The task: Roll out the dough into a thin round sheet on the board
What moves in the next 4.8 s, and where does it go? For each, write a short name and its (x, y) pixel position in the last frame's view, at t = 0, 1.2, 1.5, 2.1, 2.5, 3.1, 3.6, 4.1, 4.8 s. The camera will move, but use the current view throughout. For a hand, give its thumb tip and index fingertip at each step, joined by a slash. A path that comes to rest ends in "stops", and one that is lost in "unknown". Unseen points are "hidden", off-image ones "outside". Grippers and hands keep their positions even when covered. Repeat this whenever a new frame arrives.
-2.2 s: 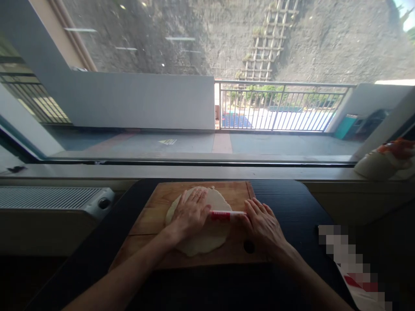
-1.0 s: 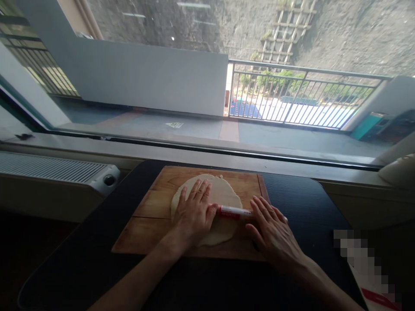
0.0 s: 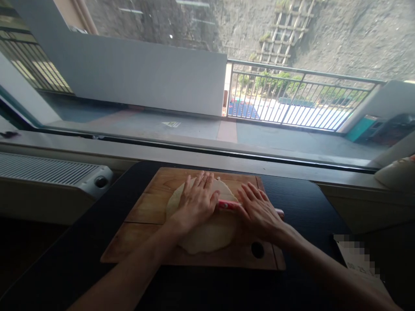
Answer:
round sheet of pale dough: (202, 215) (234, 198) (207, 219) (203, 221) (206, 221) stops
wooden rolling pin with red and white label: (236, 206) (283, 192) (253, 205) (235, 217) (241, 214) (219, 194) (228, 202) (230, 207) (244, 213)
left hand: (218, 190)/(214, 173) (223, 169)/(223, 175) (179, 218)/(179, 221) (170, 209)/(169, 198) (172, 202)/(175, 193) (164, 220)/(167, 210) stops
right hand: (236, 205)/(238, 189) (286, 203)/(280, 197) (258, 213)/(250, 204) (207, 185)/(208, 180) (203, 179)/(210, 181) (196, 195)/(191, 188) (203, 199)/(196, 189) (211, 203)/(205, 196) (194, 197)/(203, 182)

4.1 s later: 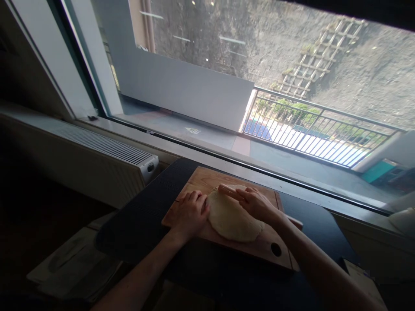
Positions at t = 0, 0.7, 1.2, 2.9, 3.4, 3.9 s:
round sheet of pale dough: (234, 214) (234, 214) (231, 214) hidden (224, 213) (224, 214)
wooden rolling pin with red and white label: (259, 206) (268, 214) (268, 211) (264, 210) (276, 216) (272, 212)
left hand: (209, 204)/(209, 198) (209, 204)/(210, 197) (219, 185)/(218, 187) unknown
right hand: (244, 200)/(238, 194) (230, 192)/(234, 183) (233, 188)/(233, 186) (245, 214)/(240, 200) (243, 186)/(247, 179) (239, 189)/(242, 181)

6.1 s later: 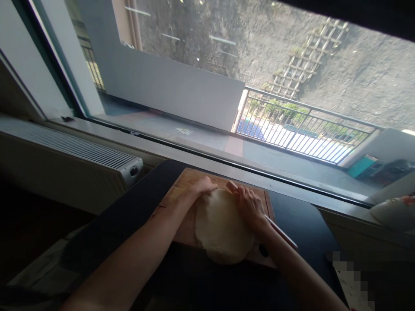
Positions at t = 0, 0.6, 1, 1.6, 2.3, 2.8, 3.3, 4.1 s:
round sheet of pale dough: hidden (216, 217) (217, 218) (218, 220) (217, 219) (213, 215) (209, 212) (209, 212)
wooden rolling pin with red and white label: (260, 214) (256, 206) (254, 200) (252, 205) (272, 218) (273, 215) (252, 217) (252, 218)
right hand: (240, 190)/(241, 189) (231, 182)/(232, 185) (230, 183)/(232, 182) (223, 189)/(223, 184) (253, 198)/(253, 203) (260, 191)/(255, 197) (264, 207)/(259, 208) (270, 234)/(268, 225)

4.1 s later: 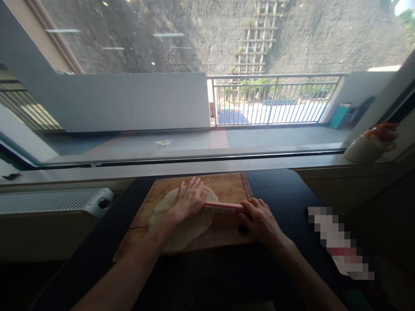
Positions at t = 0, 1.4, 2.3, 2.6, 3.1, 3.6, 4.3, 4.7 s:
wooden rolling pin with red and white label: (225, 206) (220, 218) (233, 200) (234, 200) (233, 200) (232, 198) (236, 206) (238, 211)
left hand: (204, 192)/(203, 183) (195, 206)/(196, 197) (217, 222)/(212, 227) (218, 218)/(213, 224) (218, 212)/(214, 215) (215, 224)/(216, 221) (202, 202)/(210, 197) (214, 188)/(212, 181)
right hand: (242, 215)/(240, 208) (237, 226)/(233, 210) (250, 211)/(249, 205) (250, 211)/(249, 204) (250, 210)/(249, 204) (250, 211)/(249, 203) (255, 217)/(252, 209) (257, 212)/(257, 206)

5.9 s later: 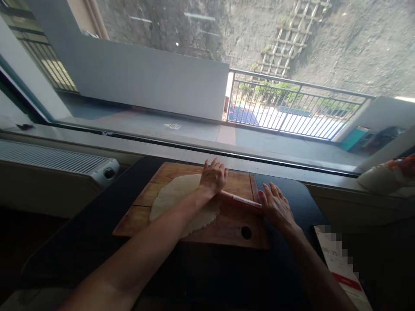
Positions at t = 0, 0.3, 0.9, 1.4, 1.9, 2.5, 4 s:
wooden rolling pin with red and white label: (246, 202) (243, 210) (240, 197) (235, 192) (229, 194) (226, 186) (230, 178)
left hand: (228, 173)/(227, 171) (227, 195)/(225, 179) (225, 181)/(222, 171) (176, 192)/(175, 182) (160, 191)/(166, 183) (155, 191)/(161, 183) (148, 191)/(156, 184)
right hand: (261, 197)/(264, 188) (258, 215)/(260, 200) (254, 191)/(255, 184) (225, 181)/(228, 178) (217, 191)/(216, 183) (210, 183)/(211, 173) (199, 164)/(202, 162)

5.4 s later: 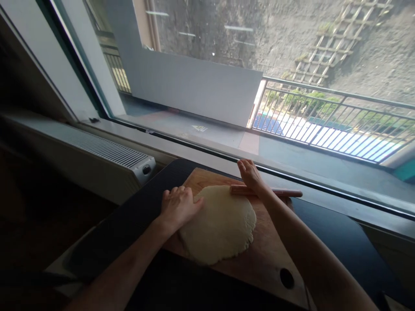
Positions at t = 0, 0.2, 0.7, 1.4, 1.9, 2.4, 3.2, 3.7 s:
round sheet of pale dough: (217, 224) (218, 222) (214, 205) (215, 204) (215, 204) (217, 212) (228, 220) (223, 217)
wooden rolling pin with red and white label: (266, 192) (272, 202) (278, 203) (281, 207) (267, 198) (253, 189) (300, 243) (279, 234)
left hand: (201, 199)/(190, 202) (212, 202)/(208, 201) (227, 212)/(223, 197) (248, 228)/(241, 216) (209, 187)/(196, 182) (222, 192)/(223, 187) (229, 203)/(230, 197) (218, 218)/(222, 206)
right hand: (240, 164)/(238, 165) (261, 206)/(258, 199) (276, 207)/(273, 201) (278, 212)/(276, 206) unknown

